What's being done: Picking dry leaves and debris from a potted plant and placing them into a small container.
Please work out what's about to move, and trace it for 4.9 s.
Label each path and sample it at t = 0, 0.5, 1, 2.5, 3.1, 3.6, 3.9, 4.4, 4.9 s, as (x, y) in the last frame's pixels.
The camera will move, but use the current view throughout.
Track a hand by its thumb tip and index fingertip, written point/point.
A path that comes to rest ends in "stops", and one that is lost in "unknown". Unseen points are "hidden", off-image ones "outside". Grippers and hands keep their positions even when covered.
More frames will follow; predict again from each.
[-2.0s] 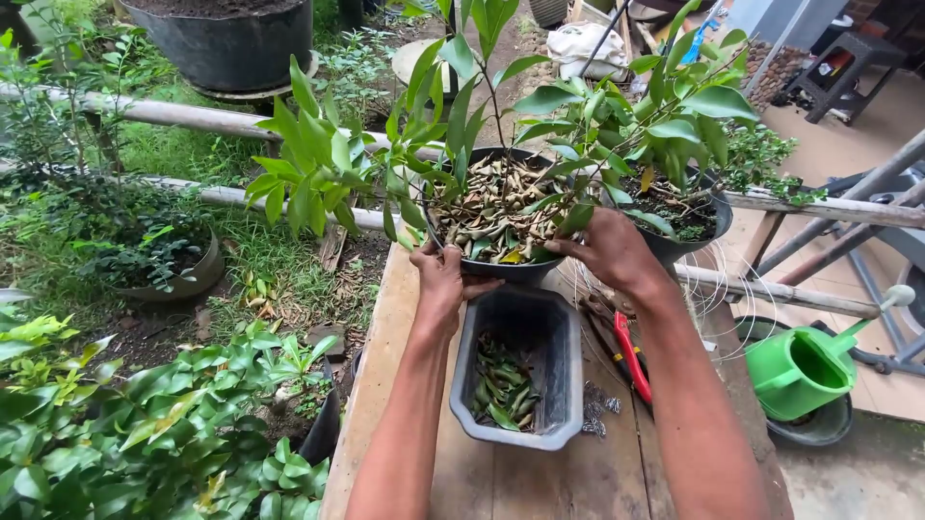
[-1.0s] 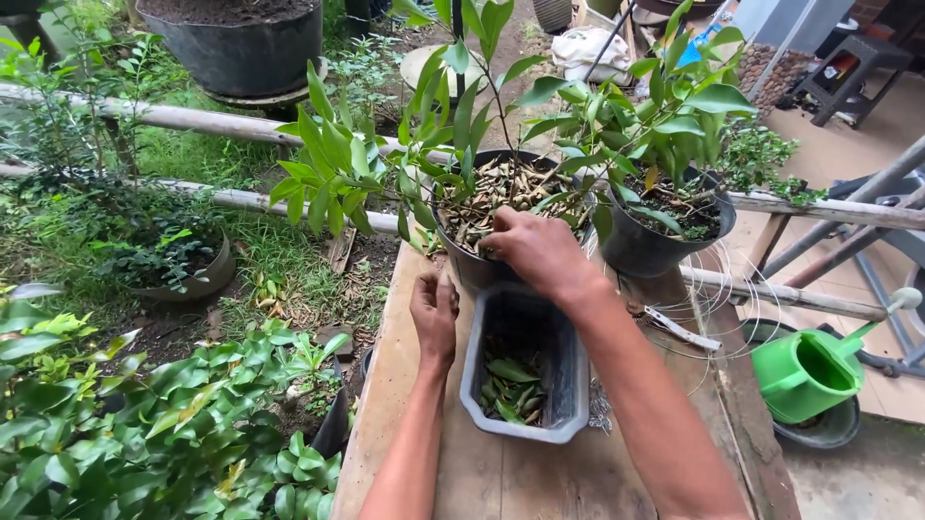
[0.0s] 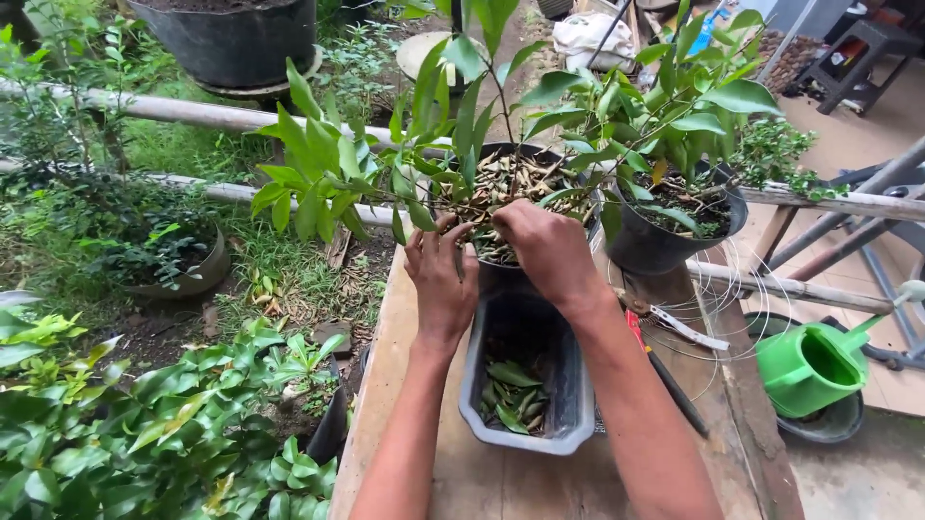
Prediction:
small yellow leaf: (520, 256) (520, 256) (520, 256) (520, 256) (520, 248) (548, 320) (518, 431) stops
dark green leaf: hidden hidden hidden (528, 348) (508, 396) stops
left hand: (467, 253)/(469, 228) (482, 254)/(485, 233) (484, 252)/(488, 236) (497, 258)/(510, 239) (501, 258)/(508, 241) (498, 259)/(488, 231) (500, 259)/(496, 235) (501, 260)/(497, 231) (462, 261)/(485, 225)
right hand: (498, 226)/(497, 221) (543, 293)/(538, 293) (546, 264)/(519, 238) (539, 321)/(535, 320) (545, 273)/(526, 263) (578, 311)/(546, 318) (577, 266)/(556, 242) (557, 278)/(524, 254) (540, 276)/(517, 253)

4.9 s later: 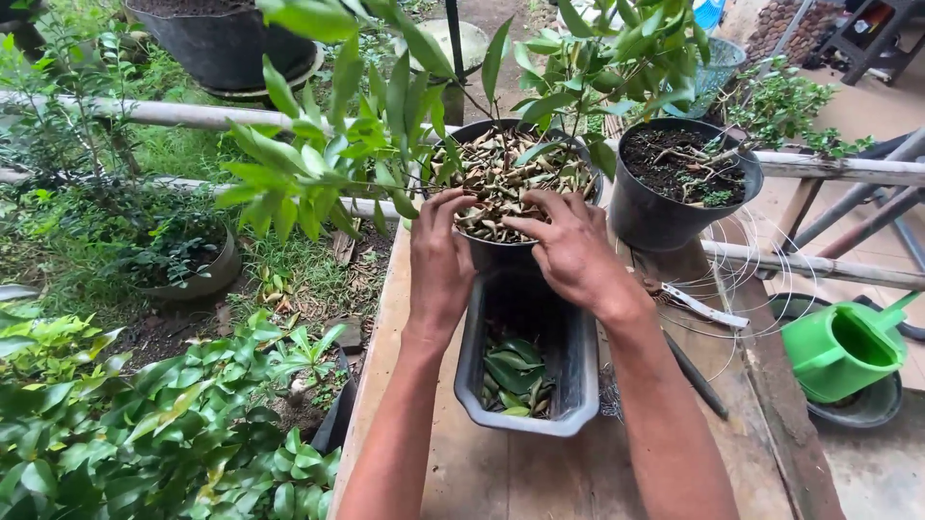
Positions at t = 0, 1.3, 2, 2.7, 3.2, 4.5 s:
left hand: (453, 238)/(475, 198) (476, 238)/(497, 224) (469, 235)/(484, 213) (446, 240)/(455, 205) (434, 250)/(433, 193) (415, 248)/(413, 201)
right hand: (538, 251)/(512, 228) (531, 240)/(499, 214) (534, 238)/(516, 227) (507, 237)/(499, 225) (486, 248)/(486, 210) (454, 223)/(454, 228)

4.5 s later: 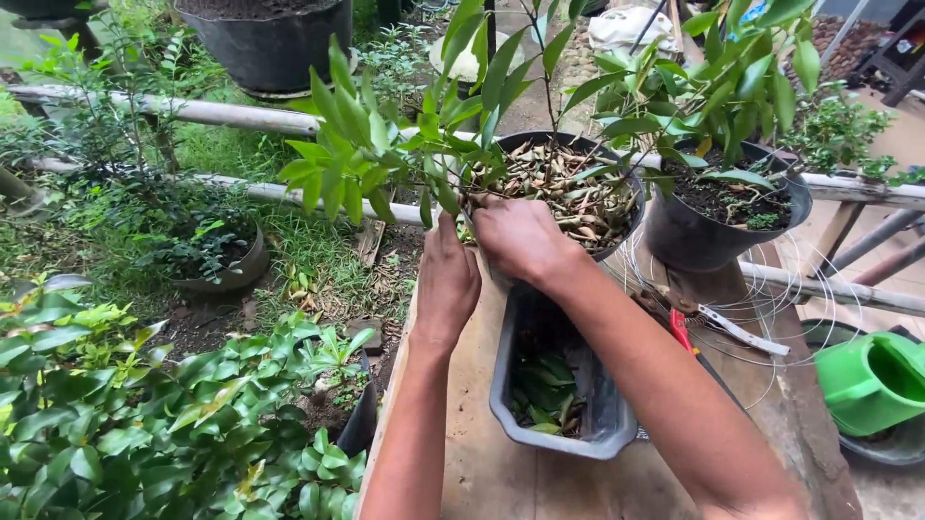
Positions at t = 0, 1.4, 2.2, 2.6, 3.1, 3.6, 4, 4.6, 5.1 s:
left hand: (454, 255)/(455, 208) (478, 259)/(489, 226) (486, 260)/(504, 220) (488, 262)/(504, 208) (530, 250)/(515, 221) (533, 248)/(514, 219) (536, 249)/(510, 218) (536, 251)/(529, 215) (534, 252)/(526, 219)
right hand: (491, 232)/(491, 236) (510, 242)/(509, 228) (564, 235)/(563, 219) (609, 261)/(600, 246) (597, 263)/(565, 228) (554, 263)/(550, 245) (591, 220)/(583, 219) (630, 255)/(605, 219) (632, 263)/(601, 237)

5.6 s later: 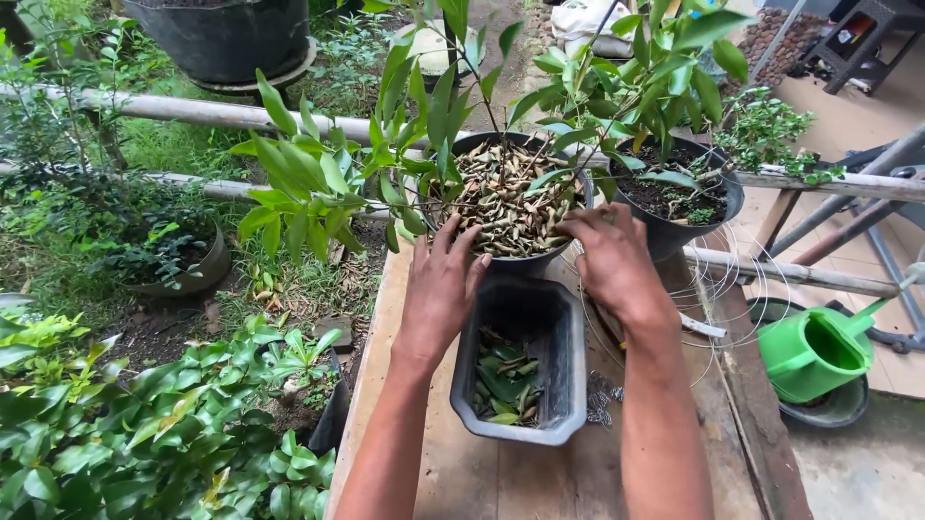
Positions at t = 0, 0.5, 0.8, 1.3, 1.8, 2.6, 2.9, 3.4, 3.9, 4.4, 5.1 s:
left hand: (489, 257)/(480, 229) (490, 259)/(482, 230) (490, 258)/(482, 229) (490, 258)/(482, 230) (489, 258)/(481, 239) (488, 258)/(480, 232) (487, 258)/(476, 228) (487, 260)/(476, 230) (486, 261)/(477, 232) (493, 254)/(488, 240) (507, 259)/(508, 252)
right hand: (586, 255)/(558, 231) (594, 253)/(558, 223) (590, 249)/(561, 223) (586, 251)/(560, 223) (555, 256)/(536, 239) (557, 207)/(559, 207) (560, 213)/(562, 224) (543, 248)/(538, 236) (532, 229)/(533, 225) (548, 244)/(542, 239) (550, 260)/(541, 256)

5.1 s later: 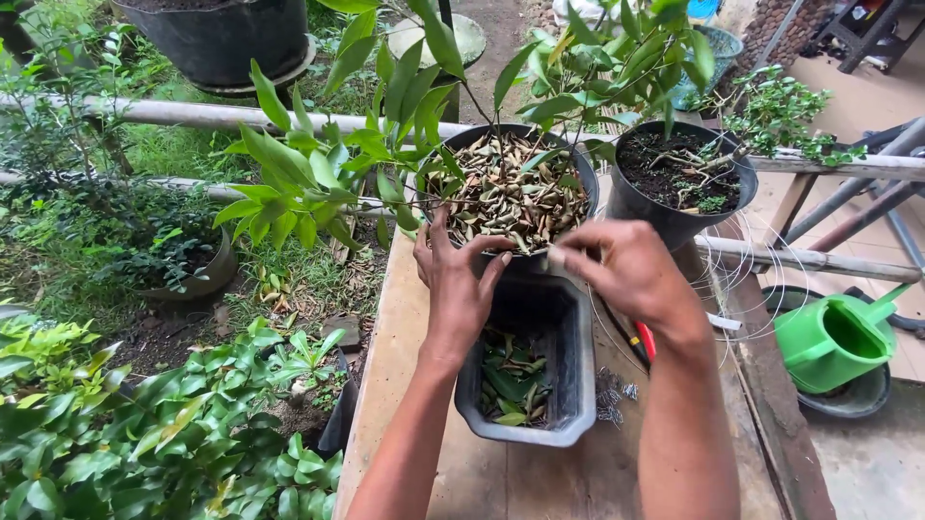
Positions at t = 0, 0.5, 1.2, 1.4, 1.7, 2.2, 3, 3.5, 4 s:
small curled dry leaf: hidden hidden (560, 244) (537, 328) hidden hidden hidden hidden hidden
narrow dry leaf piece: hidden hidden hidden hidden hidden (517, 218) (530, 288) hidden hidden
left hand: (509, 256)/(510, 249) (506, 254)/(500, 237) (505, 256)/(500, 246) (504, 256)/(505, 244) (506, 256)/(505, 245) (506, 259)/(480, 220) (501, 260)/(472, 215) stops
right hand: (552, 256)/(544, 252) (520, 267)/(516, 241) (557, 245)/(554, 244) (545, 314)/(537, 311) (529, 242)/(524, 221) (517, 224)/(519, 215) (550, 288)/(538, 277) (554, 232)/(544, 219) (534, 202)/(540, 198)

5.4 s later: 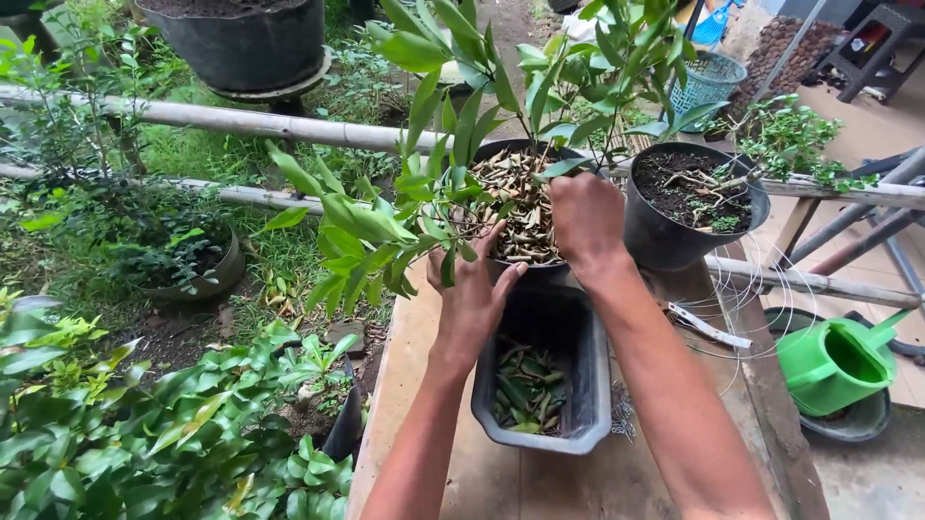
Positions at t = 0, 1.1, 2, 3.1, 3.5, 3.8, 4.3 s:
left hand: (523, 266)/(502, 219) (526, 267)/(504, 224) (527, 266)/(504, 217) (522, 271)/(494, 236) (516, 278)/(492, 232) (509, 280)/(479, 234) (504, 279)/(470, 244)
right hand: (554, 196)/(559, 205) (536, 226)/(530, 220) (565, 223)/(562, 220) (527, 232)/(524, 212) (516, 240)/(516, 231) (531, 236)/(529, 226) (543, 235)/(540, 228)

